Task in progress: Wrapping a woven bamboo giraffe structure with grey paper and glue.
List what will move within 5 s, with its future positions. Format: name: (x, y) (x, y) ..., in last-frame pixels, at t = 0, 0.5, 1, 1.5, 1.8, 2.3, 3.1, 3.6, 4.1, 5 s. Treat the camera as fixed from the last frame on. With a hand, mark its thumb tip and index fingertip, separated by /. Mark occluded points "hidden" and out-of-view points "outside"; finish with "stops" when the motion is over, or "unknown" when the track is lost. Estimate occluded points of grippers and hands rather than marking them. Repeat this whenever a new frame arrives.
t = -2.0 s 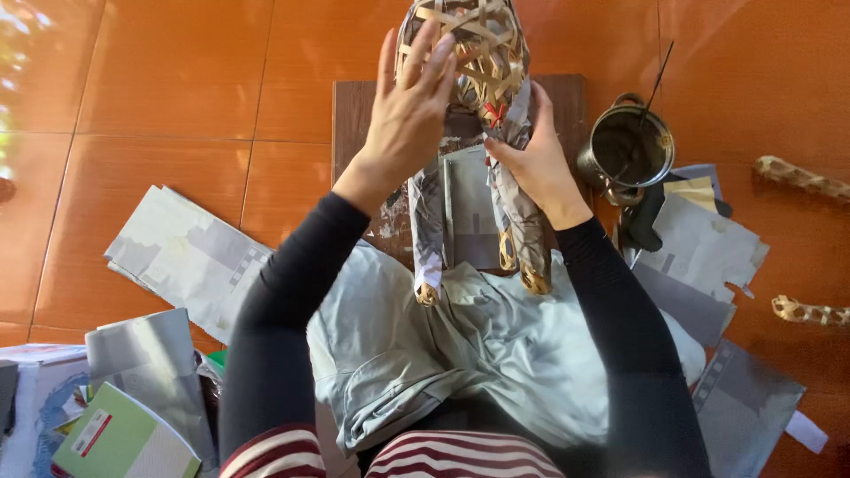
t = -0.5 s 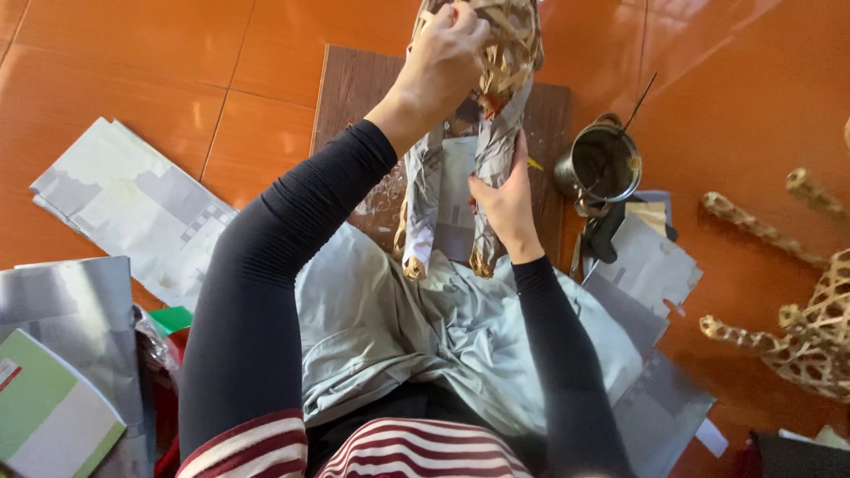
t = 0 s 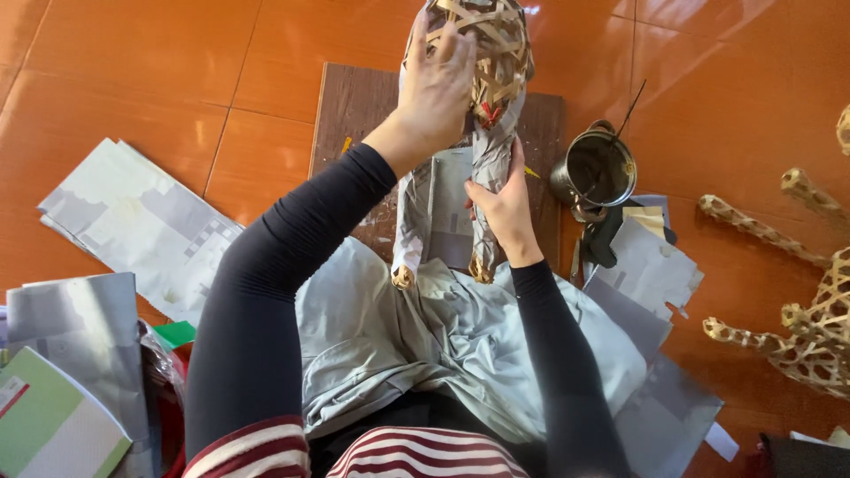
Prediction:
woven bamboo giraffe partly wrapped in grey paper: (478, 90) (478, 98) (479, 97) (460, 107) (463, 113) (460, 149) (486, 203) (489, 199) (483, 196) (473, 96)
left hand: (446, 97)/(471, 36) (461, 93)/(477, 41) (468, 92)/(478, 39) (428, 248)/(394, 187) (429, 259)/(405, 193) (415, 265)/(394, 213) (496, 170)/(513, 175) (502, 183)/(497, 179) (500, 181)/(498, 178) (416, 213)/(405, 173)
right hand: (471, 183)/(506, 130) (474, 185)/(506, 132) (471, 180)/(517, 131) (473, 234)/(494, 190) (469, 232)/(485, 194) (511, 240)/(489, 215) (479, 254)/(479, 239) (480, 254)/(481, 244) (480, 253)/(483, 234) (485, 200)/(488, 173)

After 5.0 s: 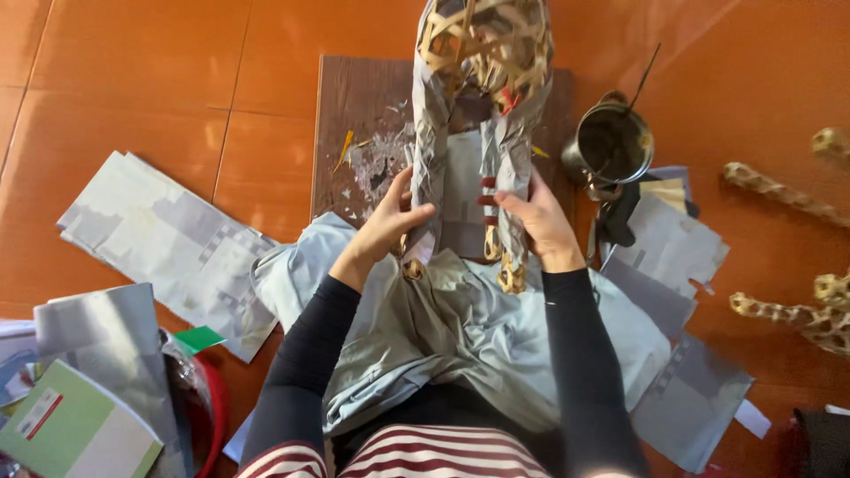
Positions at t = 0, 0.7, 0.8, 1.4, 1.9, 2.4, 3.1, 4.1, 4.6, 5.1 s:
woven bamboo giraffe partly wrapped in grey paper: (481, 82) (491, 133) (489, 148) (476, 186) (471, 198) (470, 204) (523, 159) (521, 99) (523, 136) (514, 189)
left hand: (430, 210)/(416, 167) (426, 210)/(422, 182) (421, 214)/(421, 181) (421, 218)/(420, 194) (414, 232)/(419, 217) (424, 235)/(423, 213) (416, 199)/(416, 180) (414, 182)/(396, 156) (429, 202)/(411, 165) (468, 246)/(462, 234)
right hand: (500, 193)/(502, 163) (488, 214)/(491, 213) (484, 217)/(488, 216) (486, 224)/(490, 219) (485, 244)/(494, 236) (492, 243)/(493, 236) (479, 259)/(480, 256) (536, 225)/(546, 209) (551, 220)/(573, 201) (477, 236)/(502, 189)

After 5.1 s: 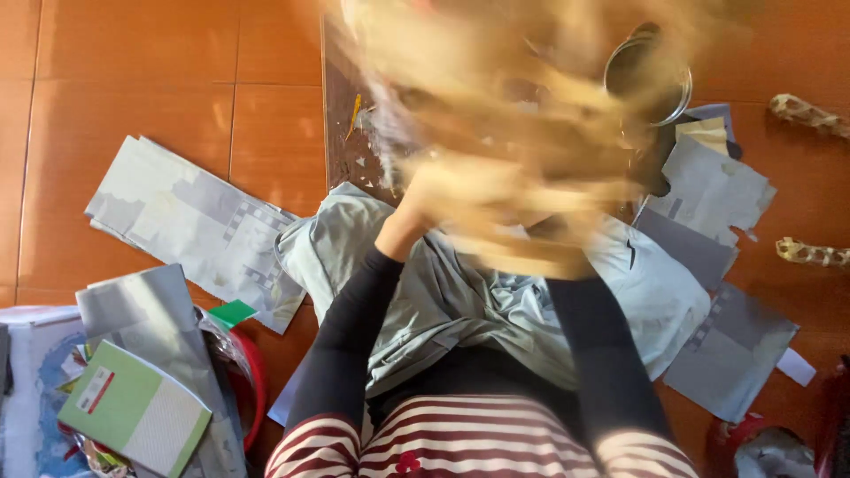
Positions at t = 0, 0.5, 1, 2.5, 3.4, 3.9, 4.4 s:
woven bamboo giraffe partly wrapped in grey paper: (511, 106) (482, 71) (480, 60) (482, 2) (527, 42) (564, 82) (551, 92)
left hand: (465, 169)/(458, 158) (392, 130)/(374, 105) (397, 130)/(386, 111) (399, 139)/(385, 112) (413, 117)/(395, 4) (421, 117)/(425, 9) (427, 131)/(393, 38)
right hand: (474, 160)/(498, 107) (476, 142)/(487, 125) (487, 141)/(503, 123) (618, 32)/outside unknown

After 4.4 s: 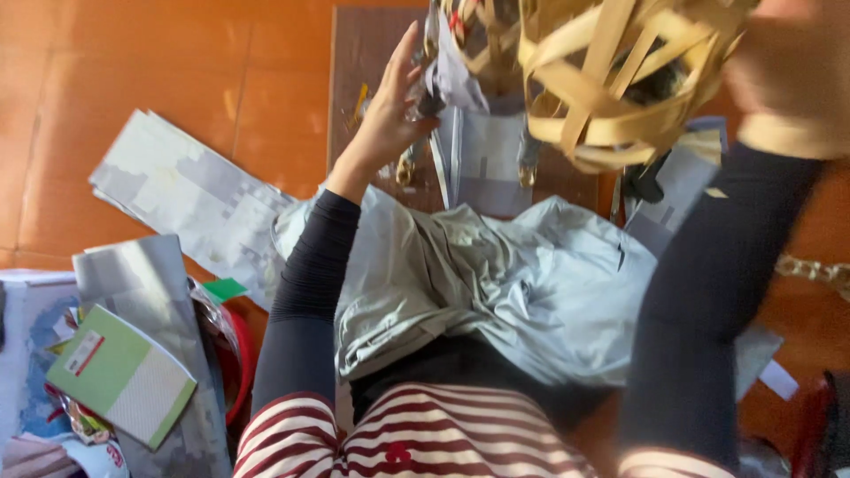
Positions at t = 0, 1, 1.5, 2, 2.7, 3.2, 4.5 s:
woven bamboo giraffe partly wrapped in grey paper: (554, 81) (544, 101) (529, 119) (529, 119) (529, 119) (529, 119) (559, 86)
left hand: (440, 124)/(415, 34) (425, 146)/(423, 100) (394, 189)/(390, 187) (421, 225)/(423, 218) (486, 368)/(490, 358) outside (434, 121)/(427, 76)

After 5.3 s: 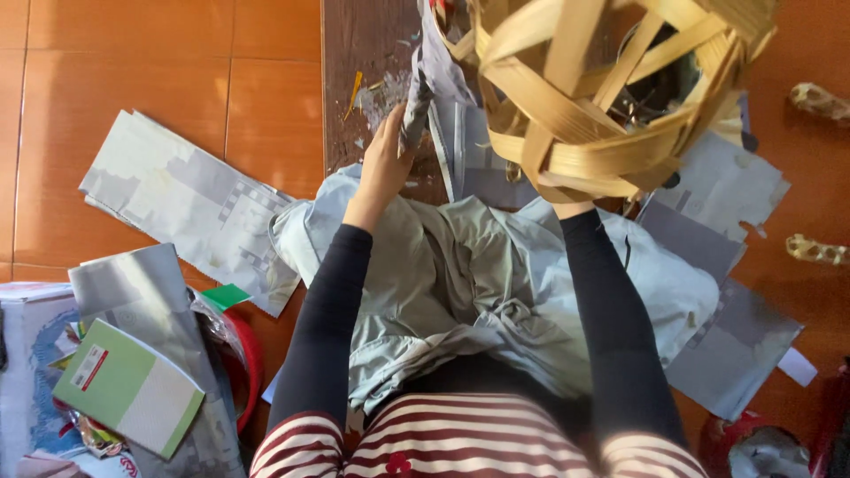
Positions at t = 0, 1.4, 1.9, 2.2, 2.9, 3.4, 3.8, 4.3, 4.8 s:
woven bamboo giraffe partly wrapped in grey paper: (558, 86) (525, 62) (444, 52) (502, 82) (524, 90) (493, 0) outside (79, 22) outside
left hand: (410, 145)/(399, 101) (390, 169)/(379, 137) (385, 172)/(371, 141) (385, 171)/(371, 137) (373, 200)/(353, 166) (366, 186)/(347, 164) (312, 180)/(302, 176) (324, 188)/(319, 181) (312, 214)/(324, 213)
right hand: (515, 163)/(533, 126) (497, 172)/(517, 138) (495, 158)/(493, 129) (483, 171)/(487, 150) (504, 192)/(521, 157) (454, 179)/(454, 159) (191, 113)/(188, 95) (124, 155)/(115, 135) (124, 146)/(110, 118)

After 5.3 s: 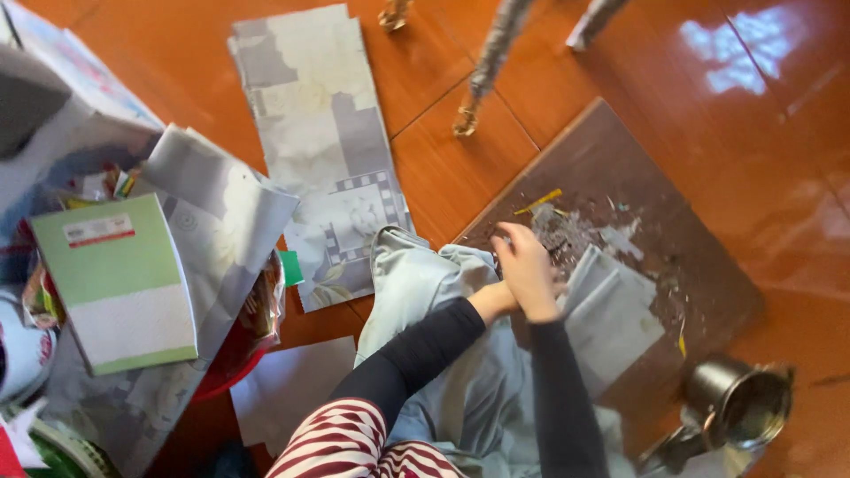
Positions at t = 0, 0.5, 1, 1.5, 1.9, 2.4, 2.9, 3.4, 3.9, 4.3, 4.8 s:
left hand: (542, 270)/(540, 259) (621, 329)/(625, 321) outside outside outside outside outside (536, 468)/(550, 459) (548, 458)/(546, 454) (553, 462)/(552, 459) (546, 453)/(546, 450)
right hand: (496, 241)/(501, 224) (497, 395)/(520, 372) (504, 387)/(533, 366) (515, 393)/(542, 372) (533, 403)/(547, 383) (580, 471)/(580, 440) outside outside (668, 477)/outside (652, 468)/outside (662, 473)/(662, 477)

